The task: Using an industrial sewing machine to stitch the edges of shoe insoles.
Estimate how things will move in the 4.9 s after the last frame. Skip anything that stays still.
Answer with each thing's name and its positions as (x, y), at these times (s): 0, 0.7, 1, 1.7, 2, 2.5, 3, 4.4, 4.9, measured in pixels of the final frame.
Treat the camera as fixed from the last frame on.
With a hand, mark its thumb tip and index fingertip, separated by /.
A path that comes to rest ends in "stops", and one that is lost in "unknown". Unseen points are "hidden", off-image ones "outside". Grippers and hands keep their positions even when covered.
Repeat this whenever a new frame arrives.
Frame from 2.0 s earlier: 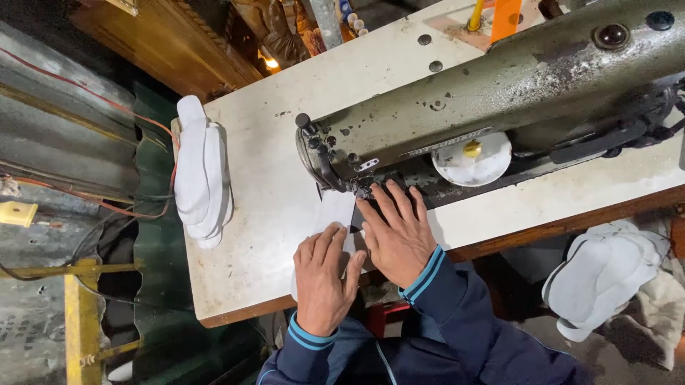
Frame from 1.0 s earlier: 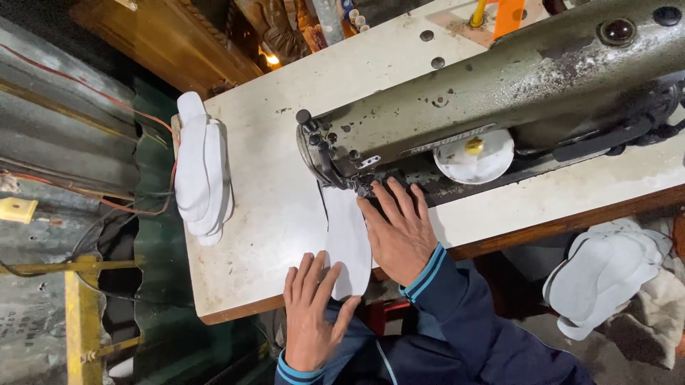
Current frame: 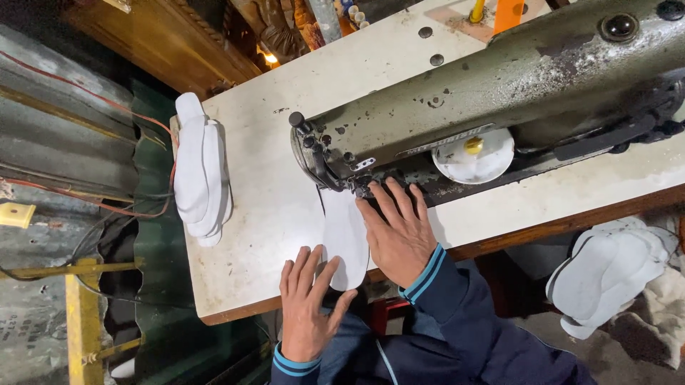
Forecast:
white shoe insole: (345, 227) (346, 221) (346, 218) (345, 215) (342, 212) (340, 208) (338, 206) (338, 202) (341, 201)
left hand: (353, 292)/(337, 259) (362, 284)/(345, 253) (362, 281)/(345, 250) (359, 274)/(343, 245) (348, 267)/(335, 238) (344, 258)/(332, 232) (342, 251)/(329, 223) (342, 236)/(334, 211) (343, 232)/(336, 201)

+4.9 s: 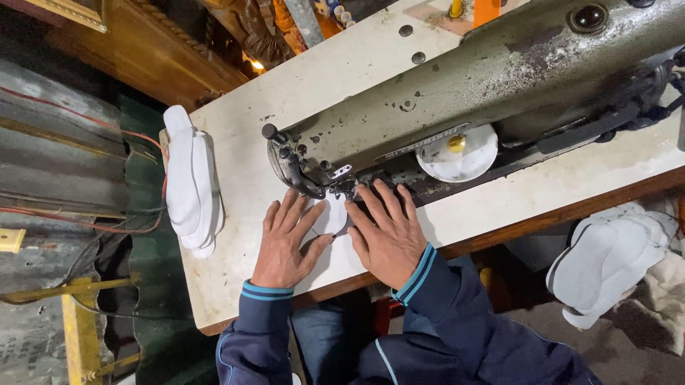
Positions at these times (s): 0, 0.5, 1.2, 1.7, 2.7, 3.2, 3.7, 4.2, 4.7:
white shoe insole: (329, 205) (329, 205) (329, 202) (327, 201) (296, 185) (291, 186) (289, 192) (284, 201) (293, 210)
left hand: (332, 237)/(323, 206) (331, 233)/(324, 202) (333, 226)/(321, 198) (336, 219)/(318, 196) (328, 212)/(307, 179) (332, 214)/(304, 188) (333, 211)/(302, 192) (329, 213)/(299, 192) (315, 223)/(293, 204)

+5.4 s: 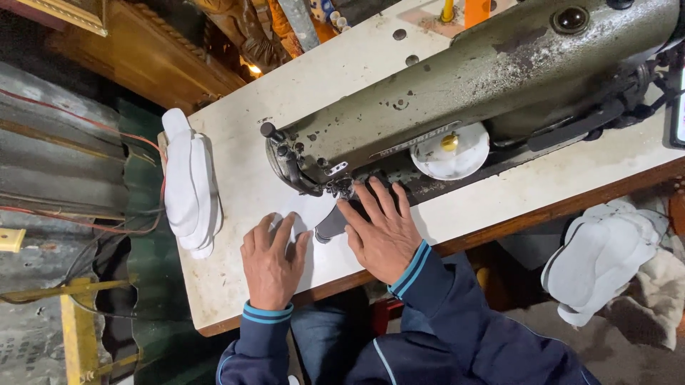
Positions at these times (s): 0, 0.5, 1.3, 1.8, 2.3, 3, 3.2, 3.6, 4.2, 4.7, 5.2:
white shoe insole: (293, 217) (311, 237) (331, 240) (251, 264) (304, 245) (316, 230) (309, 230) (303, 229) (308, 223) (309, 220) (309, 213)
white shoe insole: (593, 260) (593, 260) (593, 260) (593, 260) (598, 213) (630, 290) (572, 290) (315, 288) (327, 266) (341, 264) (308, 251)
left hand: (307, 234)/(292, 217) (322, 283)/(302, 261) (355, 306)/(339, 271) (292, 321)/(265, 292) (337, 301)/(308, 262) (350, 292)/(323, 249) (344, 293)/(319, 247) (334, 290)/(311, 245) (344, 284)/(317, 242) (351, 278)/(319, 235) (349, 274)/(326, 235)
right hand: (350, 228)/(340, 205) (346, 229)/(340, 202) (418, 285)/(420, 262) (473, 225)/(483, 201) (559, 266)/(567, 234) (664, 285)/(679, 306) unknown

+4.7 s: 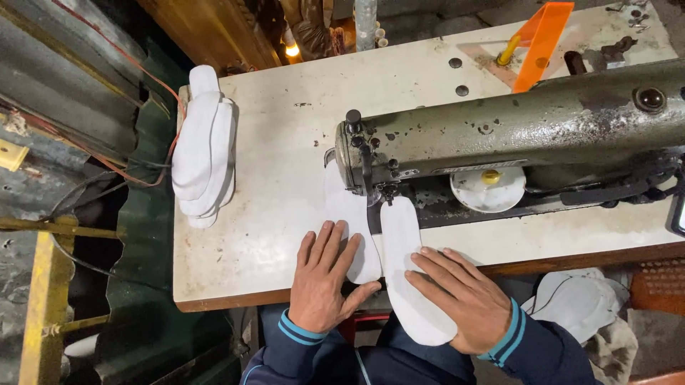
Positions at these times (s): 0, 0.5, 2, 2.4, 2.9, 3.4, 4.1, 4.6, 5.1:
white shoe insole: (350, 217) (351, 211) (356, 207) (361, 206) (362, 206) (363, 205) (358, 203) (352, 198) (341, 175)
white shoe insole: (411, 271) (409, 244) (456, 209) (476, 211) (486, 212) (501, 213) (497, 224) (458, 277) (380, 306)
left hand: (379, 285)/(358, 235) (378, 281)/(364, 237) (375, 260)/(363, 223) (375, 258)/(356, 215) (374, 253)/(355, 209) (374, 248)/(351, 201) (362, 235)/(346, 196) (353, 221)/(344, 189) (351, 215)/(342, 182)
right hand: (439, 327)/(408, 274) (437, 273)/(401, 251) (412, 248)/(400, 230) (416, 248)/(403, 232) (418, 245)/(405, 235) (416, 247)/(407, 238) (411, 253)/(402, 248) (396, 287)/(385, 261) (386, 279)/(373, 268)

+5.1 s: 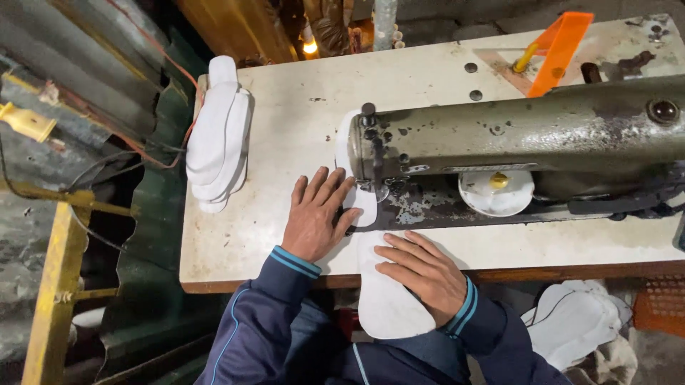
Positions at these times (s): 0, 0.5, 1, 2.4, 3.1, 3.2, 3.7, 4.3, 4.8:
white shoe insole: (351, 171) (349, 164) (348, 159) (350, 143) (349, 137) (350, 135) (347, 131) (326, 123) (311, 164)
white shoe insole: (387, 287) (383, 275) (380, 265) (380, 254) (379, 255) (379, 257) (377, 257) (371, 248) (369, 244)
left hand: (358, 212)/(351, 178) (356, 206)/(349, 175) (355, 204)/(349, 172) (356, 200)/(352, 166) (358, 197)/(351, 163) (359, 197)/(350, 159) (357, 193)/(349, 157) (346, 172)/(328, 148) (286, 215)/(287, 195)
right hand: (388, 276)/(376, 264) (385, 267)/(372, 253) (383, 259)/(369, 246) (385, 242)/(373, 232) (390, 240)/(369, 221) (390, 240)/(370, 220) (393, 238)/(370, 218) (397, 241)/(371, 224) (390, 240)/(378, 226)

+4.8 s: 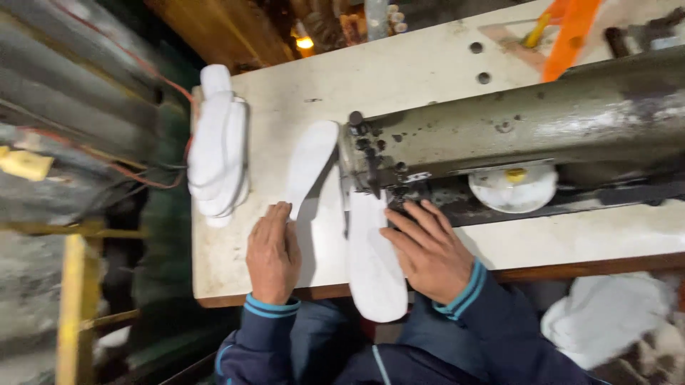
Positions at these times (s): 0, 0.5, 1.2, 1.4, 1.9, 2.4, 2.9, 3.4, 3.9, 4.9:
white shoe insole: (309, 171) (217, 159) stops
white shoe insole: (375, 251) (374, 241) (372, 232) (371, 231) (368, 225) (368, 221) (366, 217) (364, 213) (363, 209) (360, 204)
left hand: (288, 226)/(287, 206) (197, 203)/(182, 183) (378, 307)/(365, 257) (381, 309)/(362, 254) (375, 295)/(359, 251) (377, 288)/(360, 245) (376, 280)/(359, 239) (372, 272)/(357, 234) (366, 263)/(353, 225) (366, 249)/(351, 216)

